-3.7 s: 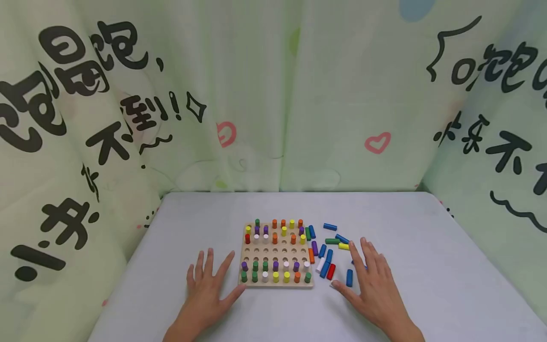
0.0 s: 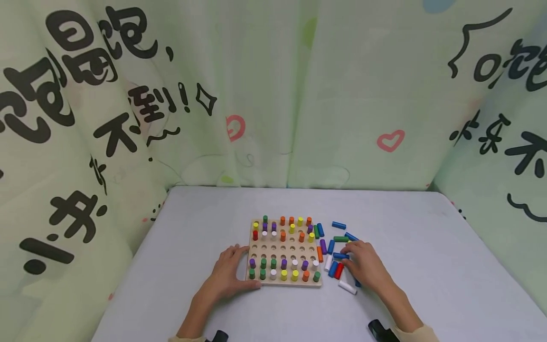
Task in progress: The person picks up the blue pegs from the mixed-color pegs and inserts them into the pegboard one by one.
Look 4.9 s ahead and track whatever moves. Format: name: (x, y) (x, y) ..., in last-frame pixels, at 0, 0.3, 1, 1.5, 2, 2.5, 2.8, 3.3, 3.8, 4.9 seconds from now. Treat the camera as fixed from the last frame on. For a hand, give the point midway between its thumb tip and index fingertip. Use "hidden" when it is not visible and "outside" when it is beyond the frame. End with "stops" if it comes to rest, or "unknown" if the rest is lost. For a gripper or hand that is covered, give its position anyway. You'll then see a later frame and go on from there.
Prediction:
blue peg: (340, 256) (338, 252) (318, 249) (306, 250) (294, 250) (281, 250) (278, 249) (269, 249) (264, 247) (259, 242)
right hand: (347, 256) (344, 251) (323, 249) (313, 250) (301, 251) (288, 250) (285, 249) (277, 249) (272, 248) (263, 239)

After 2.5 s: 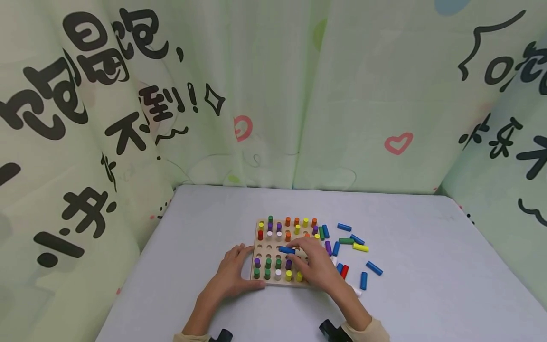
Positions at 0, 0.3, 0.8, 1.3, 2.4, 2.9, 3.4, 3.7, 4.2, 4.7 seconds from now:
blue peg: (286, 250) (283, 249) (274, 249) (269, 247) (264, 242) (260, 242) stops
right hand: (293, 251) (290, 249) (282, 249) (277, 248) (268, 239) (269, 240) (279, 244) (284, 248) (296, 254) (314, 260)

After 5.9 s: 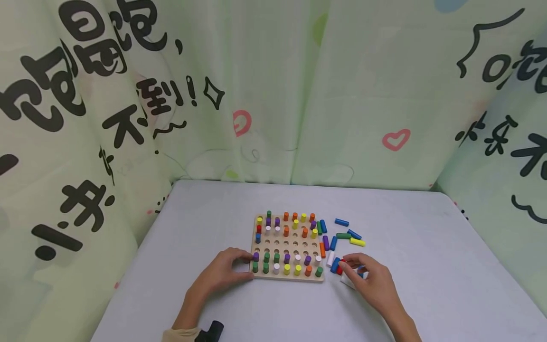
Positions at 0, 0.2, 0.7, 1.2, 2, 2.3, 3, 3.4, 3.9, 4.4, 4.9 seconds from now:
blue peg: (335, 265) (335, 265) (335, 265) (334, 264) (333, 266) (335, 266) (328, 248) (317, 243) (307, 240) (292, 244) (281, 245)
right hand: (347, 260) (347, 260) (342, 263) (338, 265) (339, 266) (339, 265) (333, 248) (322, 244) (314, 241) (299, 245) (288, 243)

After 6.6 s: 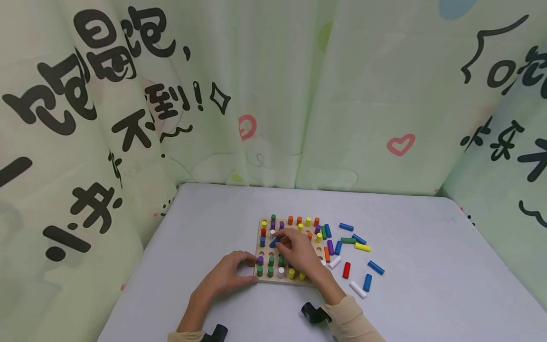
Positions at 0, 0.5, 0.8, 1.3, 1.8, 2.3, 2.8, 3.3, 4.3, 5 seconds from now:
right hand: (282, 238) (282, 239) (284, 242) (299, 244) (315, 242) (330, 241) (339, 242) (341, 244) stops

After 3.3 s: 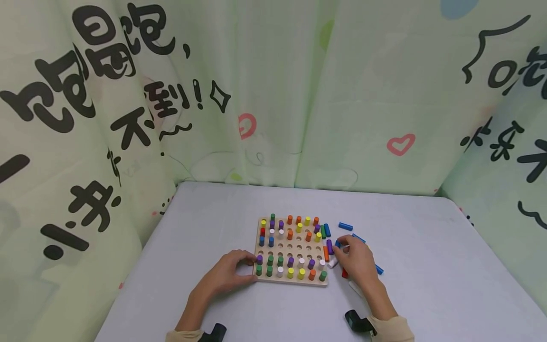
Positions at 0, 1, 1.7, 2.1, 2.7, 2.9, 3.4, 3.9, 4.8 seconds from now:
blue peg: (338, 244) (338, 246) (338, 244) (331, 242) (318, 243) (312, 244) (301, 246) (294, 246) (284, 245)
right hand: (341, 244) (344, 246) (343, 244) (337, 242) (323, 243) (317, 244) (306, 246) (300, 246) (290, 242)

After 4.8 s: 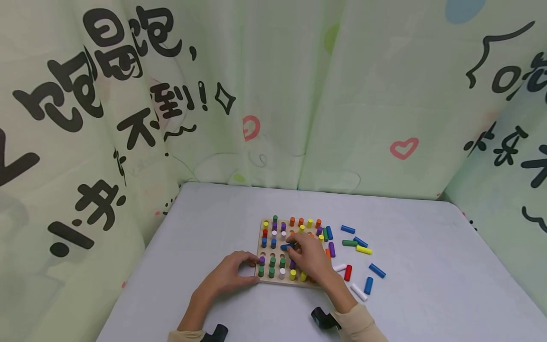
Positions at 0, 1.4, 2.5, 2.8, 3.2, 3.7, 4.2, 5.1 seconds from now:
right hand: (292, 244) (307, 239) (333, 233) stops

